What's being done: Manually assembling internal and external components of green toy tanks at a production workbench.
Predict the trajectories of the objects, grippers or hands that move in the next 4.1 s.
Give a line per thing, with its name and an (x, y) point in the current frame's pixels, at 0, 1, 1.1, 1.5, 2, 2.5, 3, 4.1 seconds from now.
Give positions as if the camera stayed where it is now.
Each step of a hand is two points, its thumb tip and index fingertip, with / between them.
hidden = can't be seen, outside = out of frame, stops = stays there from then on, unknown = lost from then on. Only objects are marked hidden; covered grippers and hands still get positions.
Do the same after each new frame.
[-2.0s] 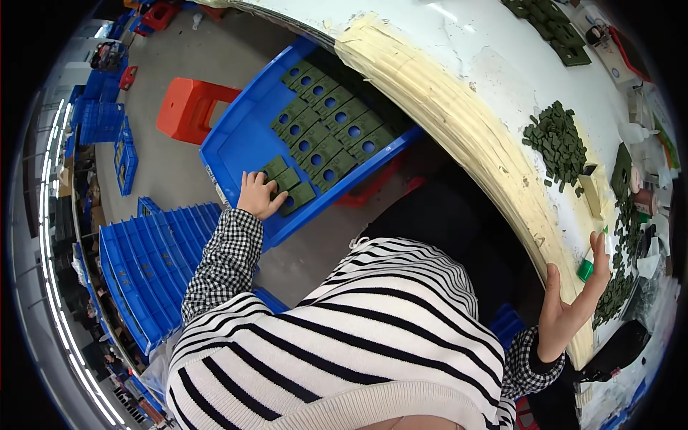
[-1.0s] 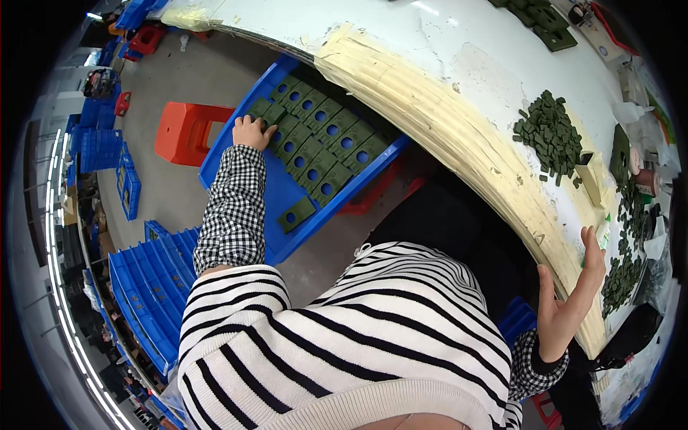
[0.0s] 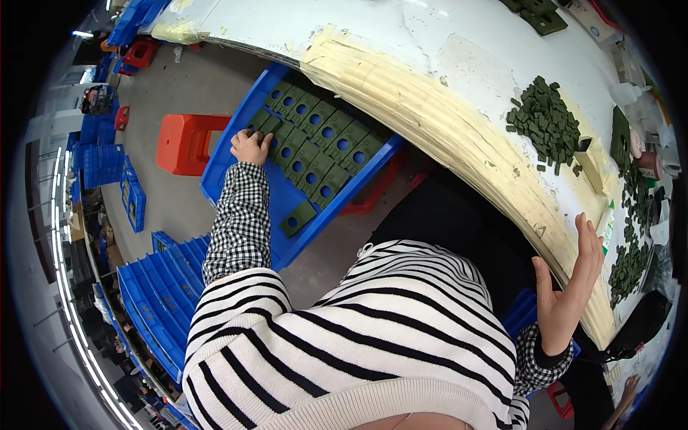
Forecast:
left hand: (271, 136)/(261, 137) (272, 135)/(271, 137) (279, 136)/(276, 137) (284, 136)/(276, 136) (279, 136)/(271, 137) (261, 140)/(254, 137) (259, 135)/(254, 128) (302, 154)/(285, 135)

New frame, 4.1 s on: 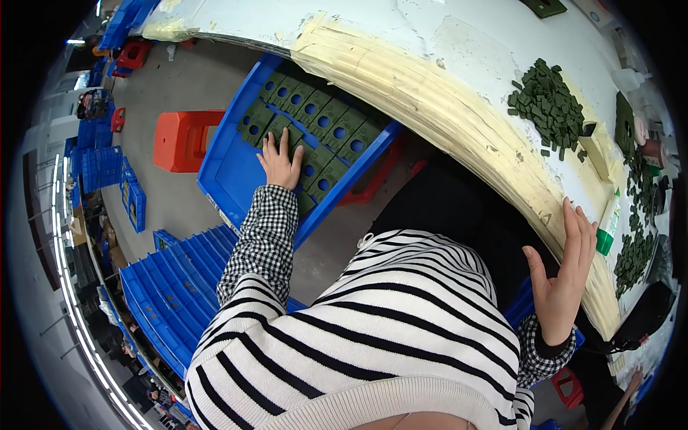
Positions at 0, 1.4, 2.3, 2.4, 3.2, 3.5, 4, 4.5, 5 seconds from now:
green toy tank hull: hidden hidden outside outside outside hidden (604, 36) (618, 78) (628, 98)
small green plastic hatch piece: hidden hidden hidden hidden hidden hidden hidden (647, 185) (648, 157)
left hand: (300, 148)/(282, 129) (254, 136)/(248, 146) (254, 105)/(238, 102) (280, 48)/(262, 38) outside unknown
right hand: (534, 247)/(567, 202) (537, 251)/(570, 208) (540, 253)/(579, 211) (538, 252)/(577, 209) (615, 245)/(628, 238) (636, 212)/(639, 209) (622, 193)/(624, 191) (646, 191)/(650, 195) (654, 163)/(649, 149)

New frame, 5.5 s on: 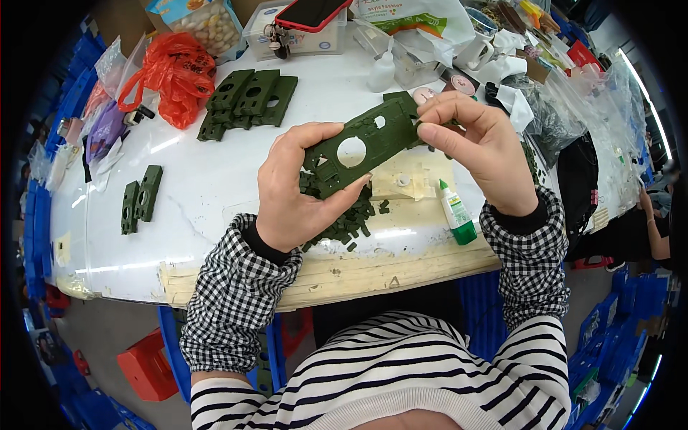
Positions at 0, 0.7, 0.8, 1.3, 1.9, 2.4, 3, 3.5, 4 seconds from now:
small green plastic hatch piece: (417, 121) (419, 119) (416, 119) (397, 120) (385, 122) (385, 123) (385, 125) (387, 130) (374, 112)
right hand: (424, 130)/(417, 125) (429, 122)/(426, 111) (427, 125)/(420, 112) (405, 129)/(402, 120) (394, 129)/(393, 124) (393, 129)/(395, 126) (394, 130)/(400, 132) (430, 128)/(431, 122) (379, 238)/(385, 230)

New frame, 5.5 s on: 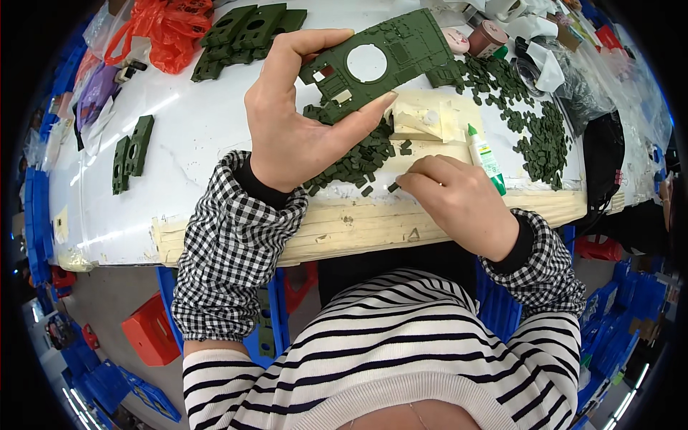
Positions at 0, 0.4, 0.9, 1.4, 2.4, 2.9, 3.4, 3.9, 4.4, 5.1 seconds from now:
green toy tank hull: (380, 58) (375, 55) (373, 54) (406, 86) (421, 133) (420, 135) (418, 133) (419, 136) (426, 129) (411, 127)
small green plastic hatch piece: (403, 31) (399, 27) (394, 27) (441, 71) hidden hidden hidden hidden hidden hidden
small green plastic cover piece: hidden hidden (402, 193) (482, 127) (394, 114) (391, 118) (390, 117) (390, 120) (378, 113) (360, 114)
left hand: (373, 95)/(341, 30) (370, 91)/(338, 29) (370, 89)/(338, 27) (389, 134)/(371, 52) (403, 163)/(405, 74) (401, 172)/(404, 75) (401, 172)/(402, 77) (400, 175)/(402, 78) (396, 163)/(390, 67) (385, 166)/(372, 67)
right hand: (423, 192)/(413, 181) (416, 200)/(414, 187) (412, 192)/(418, 183) (496, 147)/(489, 127) (408, 123)/(418, 115) (407, 128)/(416, 121) (406, 129)/(417, 119) (405, 126)/(417, 113) (476, 184)/(512, 162) (608, 267)/(621, 223)

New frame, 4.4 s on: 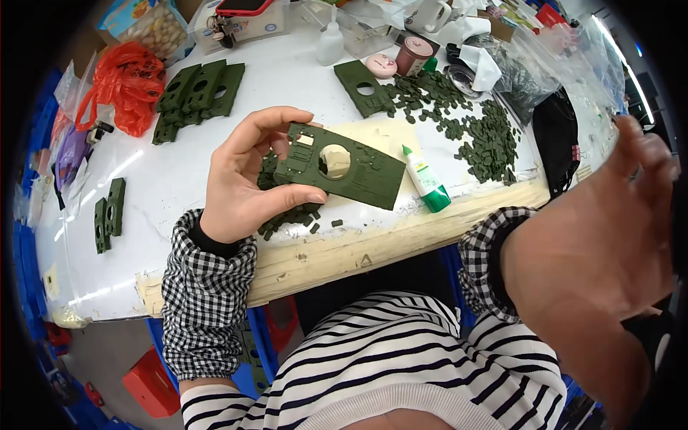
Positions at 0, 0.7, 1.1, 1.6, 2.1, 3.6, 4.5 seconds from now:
green toy tank hull: (343, 166) (330, 167) (332, 169) (329, 156) (333, 159) (322, 167) (334, 124)
small green plastic cover piece: (298, 162) (282, 166) (285, 170) (283, 155) (288, 159) hidden hidden
left hand: (322, 202)/(303, 117) (312, 207)/(288, 120) (312, 207)/(288, 122) (313, 193)/(290, 109) (318, 197)/(297, 116) (288, 185)/(286, 98) (310, 174)/(295, 106)
right hand: (371, 210)/(407, 180) (524, 253)/(536, 204) (530, 233)/(532, 175) (584, 289)/(589, 219) unknown

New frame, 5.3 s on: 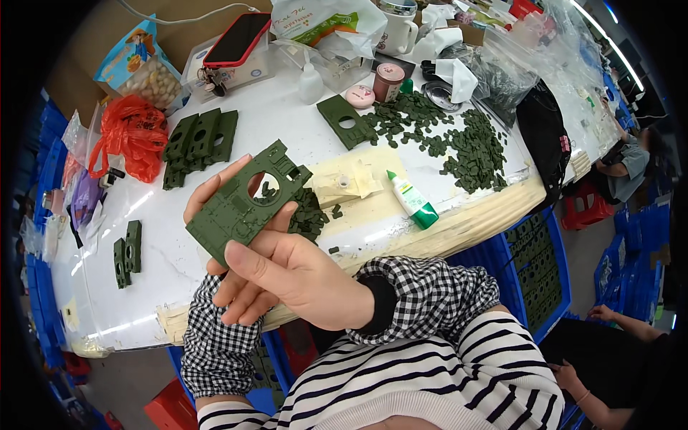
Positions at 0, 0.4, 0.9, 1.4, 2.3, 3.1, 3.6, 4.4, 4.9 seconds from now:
green toy tank hull: (249, 201) (248, 166) (276, 166) (281, 165) stops
small green plastic cover piece: hidden hidden hidden (377, 191) (341, 180) (319, 195) stops
left hand: (258, 209)/(203, 171) (264, 182)/(236, 142) (276, 178)/(273, 134) (280, 180)/(278, 131) (285, 183)/(282, 130) (290, 190)/(280, 133) unknown
right hand: (230, 257)/(220, 277) (443, 165)/(445, 161) (451, 169)/(454, 166) (381, 200)/(368, 182) (347, 184)/(341, 177) (329, 199)/(334, 191) (328, 197)/(333, 193) (328, 196)/(335, 188) (328, 194)/(336, 187)

